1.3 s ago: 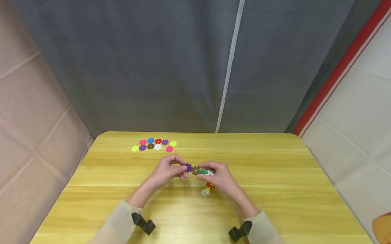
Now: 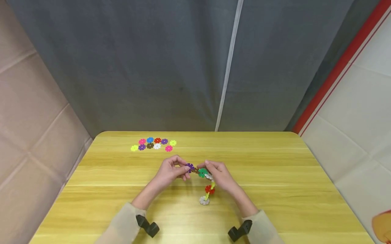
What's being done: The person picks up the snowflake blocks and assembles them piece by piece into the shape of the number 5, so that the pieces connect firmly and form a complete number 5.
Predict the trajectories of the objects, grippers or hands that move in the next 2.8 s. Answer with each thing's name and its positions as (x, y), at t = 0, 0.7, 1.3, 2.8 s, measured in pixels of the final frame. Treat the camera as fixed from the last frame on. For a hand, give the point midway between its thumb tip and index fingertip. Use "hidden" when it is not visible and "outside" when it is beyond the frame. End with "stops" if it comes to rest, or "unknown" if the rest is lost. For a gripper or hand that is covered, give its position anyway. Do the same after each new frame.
multicolored snowflake block assembly: (208, 182) (206, 185) (204, 187) (199, 190)
purple snowflake block: (190, 168) (192, 167) (195, 167) (201, 172)
left hand: (188, 169) (190, 167) (193, 168) (164, 152)
right hand: (201, 165) (200, 170) (200, 173) (203, 174)

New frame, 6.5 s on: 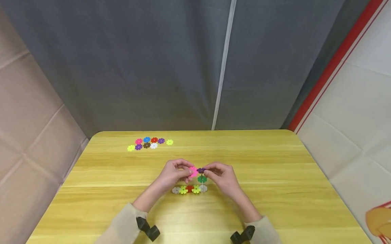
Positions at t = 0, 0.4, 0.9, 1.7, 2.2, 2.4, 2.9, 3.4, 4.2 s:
left hand: (193, 171) (193, 172) (194, 174) (196, 170) (194, 170) (193, 170) (193, 169) (193, 170) (154, 154)
right hand: (204, 172) (204, 172) (203, 174) (204, 172) (204, 172) (204, 173) (199, 171) (195, 174) (200, 174)

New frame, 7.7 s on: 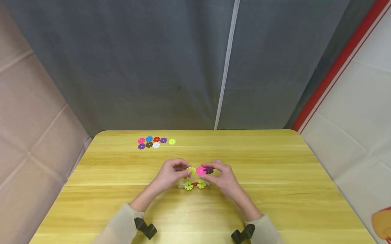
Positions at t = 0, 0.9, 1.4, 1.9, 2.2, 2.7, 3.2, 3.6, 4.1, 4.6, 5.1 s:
purple snowflake block: (209, 170) (209, 171) (208, 171) (207, 169) (206, 169) (205, 167) (204, 166) (204, 167) (205, 168) (201, 165) (196, 159)
pink snowflake block: (201, 171) (201, 171) (200, 171) (199, 170) (199, 171) (198, 170) (198, 169) (198, 170) (198, 171) (195, 168) (191, 163)
left hand: (191, 172) (192, 174) (192, 174) (190, 173) (189, 173) (190, 171) (189, 173) (189, 174) (187, 174) (185, 173) (183, 170)

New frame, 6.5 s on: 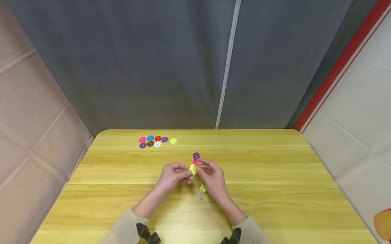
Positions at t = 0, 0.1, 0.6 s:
left hand: (191, 174) (191, 174) (171, 160)

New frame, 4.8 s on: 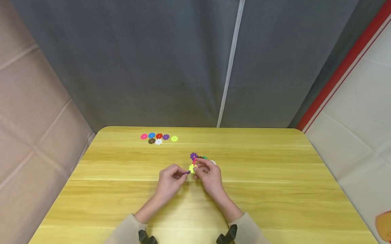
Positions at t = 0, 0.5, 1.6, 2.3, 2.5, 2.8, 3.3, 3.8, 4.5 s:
multicolored snowflake block assembly: (199, 161) (200, 161) (202, 161) (203, 160) (204, 160) (203, 158) (200, 167) (207, 195) (205, 194)
left hand: (187, 177) (186, 176) (186, 175) (188, 173) (189, 172) (189, 171) (186, 171) (188, 171) (169, 156)

